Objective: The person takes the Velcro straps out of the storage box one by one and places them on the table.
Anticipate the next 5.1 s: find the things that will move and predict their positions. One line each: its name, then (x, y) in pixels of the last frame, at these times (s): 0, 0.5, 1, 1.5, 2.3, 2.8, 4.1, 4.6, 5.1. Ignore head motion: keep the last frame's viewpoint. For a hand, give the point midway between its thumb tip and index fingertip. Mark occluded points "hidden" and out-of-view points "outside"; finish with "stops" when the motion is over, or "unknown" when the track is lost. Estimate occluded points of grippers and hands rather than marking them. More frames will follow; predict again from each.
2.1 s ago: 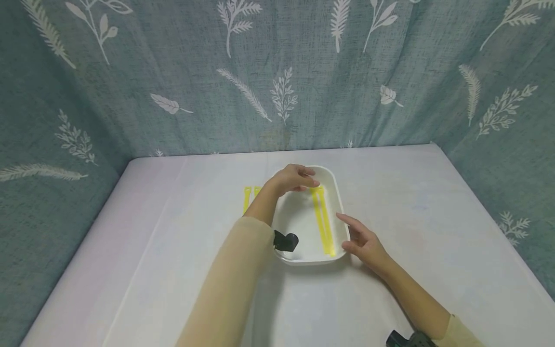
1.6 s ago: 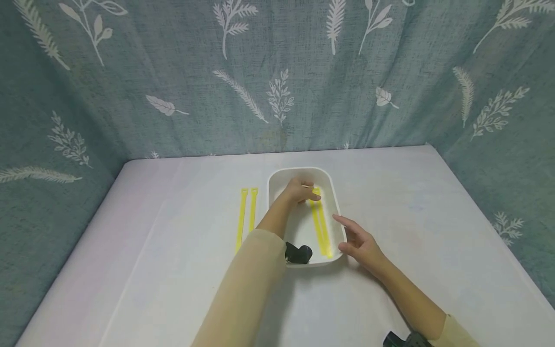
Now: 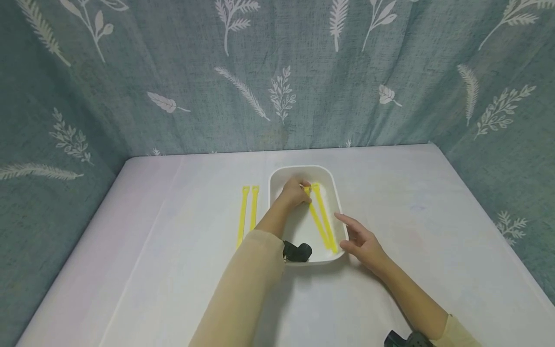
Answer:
yellow Velcro strap: (317, 220) (309, 213) (307, 209) (304, 193) (293, 197) (275, 198) (221, 219) (227, 218) (231, 221)
left hand: (303, 194) (301, 185) (301, 180) (299, 164) (289, 160) (273, 161) (220, 187) (223, 187) (229, 192)

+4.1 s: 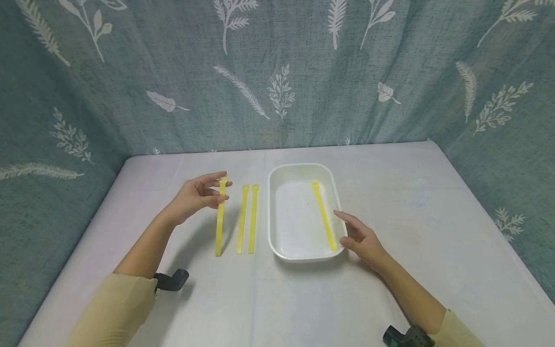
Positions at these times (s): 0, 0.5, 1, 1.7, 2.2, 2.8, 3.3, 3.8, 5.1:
yellow Velcro strap: (220, 217) (227, 216) (231, 219) stops
left hand: (220, 185) (223, 186) (229, 190) (230, 192) (229, 192) (226, 182) (232, 176) (250, 173) (311, 178)

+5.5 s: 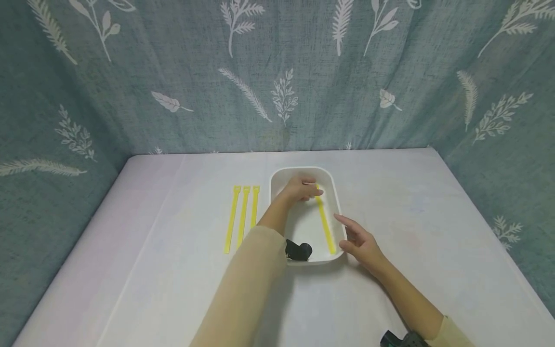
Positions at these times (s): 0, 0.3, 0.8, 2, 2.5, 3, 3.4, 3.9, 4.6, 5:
yellow Velcro strap: (325, 220) (325, 220) (325, 220) (322, 218) (320, 217) (317, 212) (318, 206) (316, 195) (308, 187) (298, 191)
left hand: (313, 187) (309, 189) (311, 193) (307, 194) (312, 190) (309, 182) (309, 176) (310, 167) (302, 157) (295, 161)

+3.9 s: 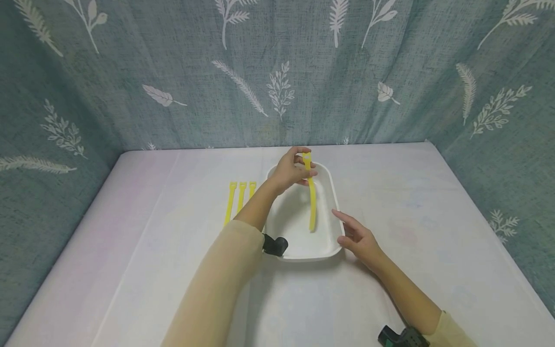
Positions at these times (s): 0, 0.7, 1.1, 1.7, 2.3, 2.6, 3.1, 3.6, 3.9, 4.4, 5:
yellow Velcro strap: (313, 192) (305, 183) (295, 188) (278, 203) (237, 210) (220, 214) (207, 223) (210, 219) (213, 214) stops
left hand: (307, 162) (299, 152) (292, 157) (279, 170) (238, 176) (220, 183) (208, 193) (208, 183) (211, 176) stops

